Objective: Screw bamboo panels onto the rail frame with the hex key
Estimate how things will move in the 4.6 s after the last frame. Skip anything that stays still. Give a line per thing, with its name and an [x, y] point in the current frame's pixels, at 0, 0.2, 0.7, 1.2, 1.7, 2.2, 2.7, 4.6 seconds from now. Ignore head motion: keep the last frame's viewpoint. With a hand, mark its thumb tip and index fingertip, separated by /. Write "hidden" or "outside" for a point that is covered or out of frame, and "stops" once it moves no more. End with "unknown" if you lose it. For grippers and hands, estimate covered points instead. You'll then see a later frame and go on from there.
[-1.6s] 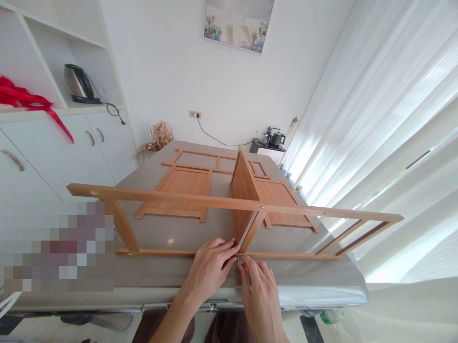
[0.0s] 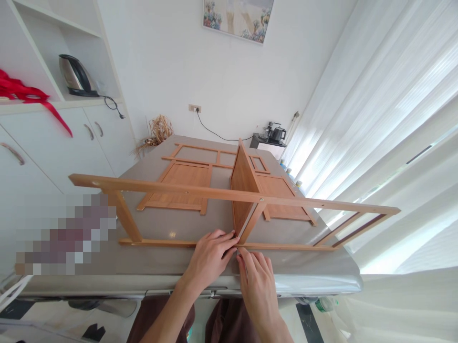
small metal hex key: [239, 252] [239, 252] [244, 252] [243, 254] [243, 254] [245, 261] [245, 258] [239, 250]
right hand: [242, 259]/[238, 252] [242, 258]/[238, 252] [246, 254]/[247, 250] [243, 256]/[243, 250] [243, 259]/[242, 250] [242, 258]/[239, 249] [242, 258]/[241, 247] [240, 254]/[238, 242]

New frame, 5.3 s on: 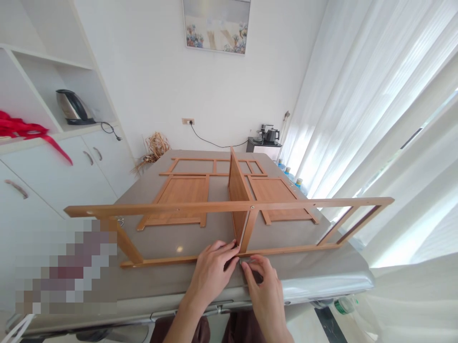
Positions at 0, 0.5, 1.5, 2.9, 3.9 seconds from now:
left hand: [235, 257]/[242, 248] [235, 256]/[242, 248] [232, 256]/[239, 248] [234, 258]/[235, 239] [237, 258]/[235, 239]
right hand: [247, 263]/[250, 260] [248, 264]/[248, 265] [247, 267]/[241, 259] [250, 264]/[247, 266] [249, 263]/[243, 264]

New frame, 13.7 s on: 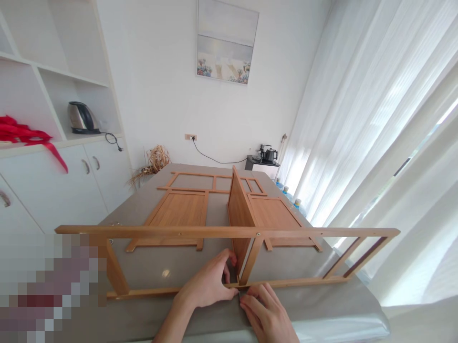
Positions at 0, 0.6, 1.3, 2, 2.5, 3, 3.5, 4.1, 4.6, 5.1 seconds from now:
right hand: [247, 302]/[242, 307] [247, 304]/[242, 310] [253, 304]/[245, 308] [251, 303]/[243, 306] [254, 303]/[243, 305] [253, 306]/[242, 303] [249, 302]/[246, 309] [250, 311]/[242, 312] [253, 307]/[244, 304] [251, 304]/[243, 302]

